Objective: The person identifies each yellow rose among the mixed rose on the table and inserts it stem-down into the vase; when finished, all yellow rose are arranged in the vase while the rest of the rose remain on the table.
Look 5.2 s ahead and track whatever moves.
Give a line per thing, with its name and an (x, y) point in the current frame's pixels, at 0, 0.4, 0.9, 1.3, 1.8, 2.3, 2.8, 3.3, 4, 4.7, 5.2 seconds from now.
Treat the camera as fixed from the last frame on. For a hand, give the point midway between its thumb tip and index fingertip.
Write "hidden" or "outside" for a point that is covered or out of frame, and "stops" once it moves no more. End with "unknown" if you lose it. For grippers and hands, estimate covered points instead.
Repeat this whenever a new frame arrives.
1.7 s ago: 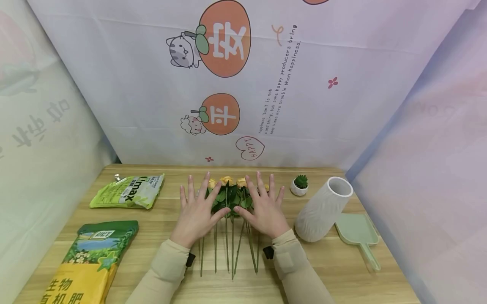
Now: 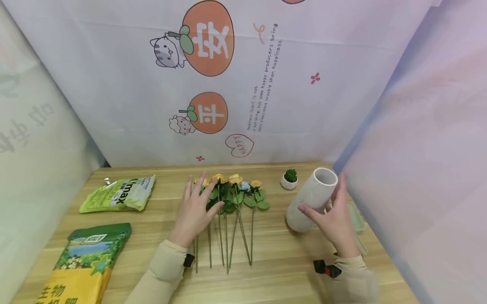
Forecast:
yellow rose: (220, 208) (220, 208) (221, 209) (222, 206) (225, 189) (252, 140) (304, 108) (330, 122) (325, 141) (318, 149) (323, 158)
left hand: (224, 192) (226, 195) (229, 208) (227, 204) (232, 184) (260, 135) (311, 103) (339, 117) (334, 143) (325, 156) (325, 167)
right hand: (325, 189) (317, 199) stops

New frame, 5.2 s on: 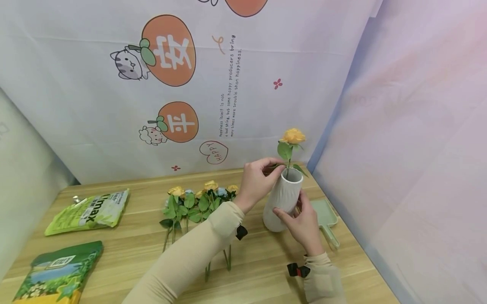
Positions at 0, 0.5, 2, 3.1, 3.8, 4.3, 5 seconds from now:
yellow rose: (174, 219) (174, 219) (174, 219) (174, 219) (174, 219) (163, 228) (164, 226)
left hand: (289, 165) (288, 164) (284, 168) (205, 180) (183, 212) (179, 216) (176, 220)

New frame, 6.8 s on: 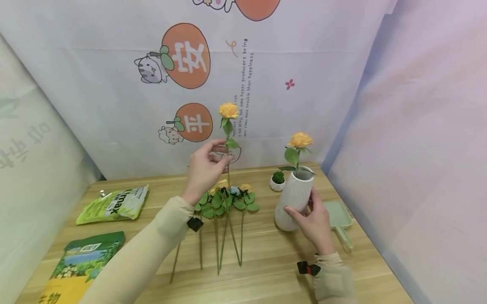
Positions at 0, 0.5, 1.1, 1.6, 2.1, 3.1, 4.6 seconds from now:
yellow rose: (228, 156) (266, 130) (287, 124) (293, 135) (294, 146) (291, 159) (290, 158)
left hand: (235, 149) (271, 123) (293, 117) (298, 134) (300, 152) (293, 168) (254, 174)

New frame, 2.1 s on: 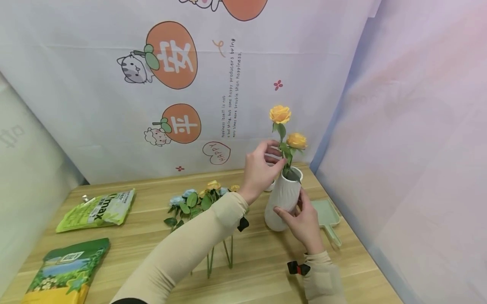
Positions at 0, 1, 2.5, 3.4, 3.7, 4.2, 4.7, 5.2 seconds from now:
yellow rose: (283, 146) (275, 161) stops
yellow rose: (215, 196) (215, 196) (215, 196) (215, 196) (215, 196) (217, 217) stops
left hand: (289, 152) (283, 169) (244, 175) (222, 206) (225, 209) stops

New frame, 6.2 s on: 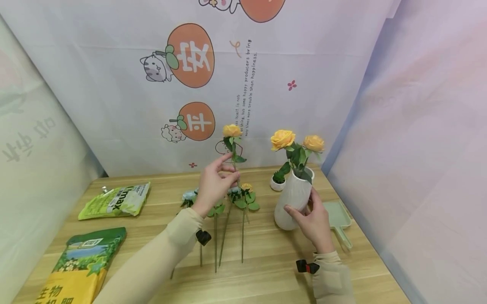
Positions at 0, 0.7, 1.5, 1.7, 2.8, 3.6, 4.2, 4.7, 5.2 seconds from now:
yellow rose: (237, 173) (266, 133) (280, 125) (280, 126) (284, 152) (283, 154) (290, 162) stops
left hand: (242, 163) (272, 124) (286, 117) (287, 119) (294, 154) (285, 150) (294, 165) (294, 167) (287, 169)

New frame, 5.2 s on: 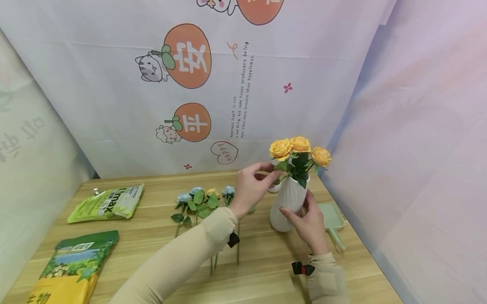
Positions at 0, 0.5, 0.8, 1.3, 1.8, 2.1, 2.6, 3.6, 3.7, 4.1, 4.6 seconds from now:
yellow rose: (212, 208) (212, 208) (212, 208) (212, 208) (212, 208) (212, 208) (213, 221) (212, 222) (212, 222) (215, 214) (222, 201)
left hand: (284, 171) (261, 174) (245, 179) (221, 199) (217, 215) (217, 218) (218, 222) (216, 222) (216, 221) (218, 213) (225, 197)

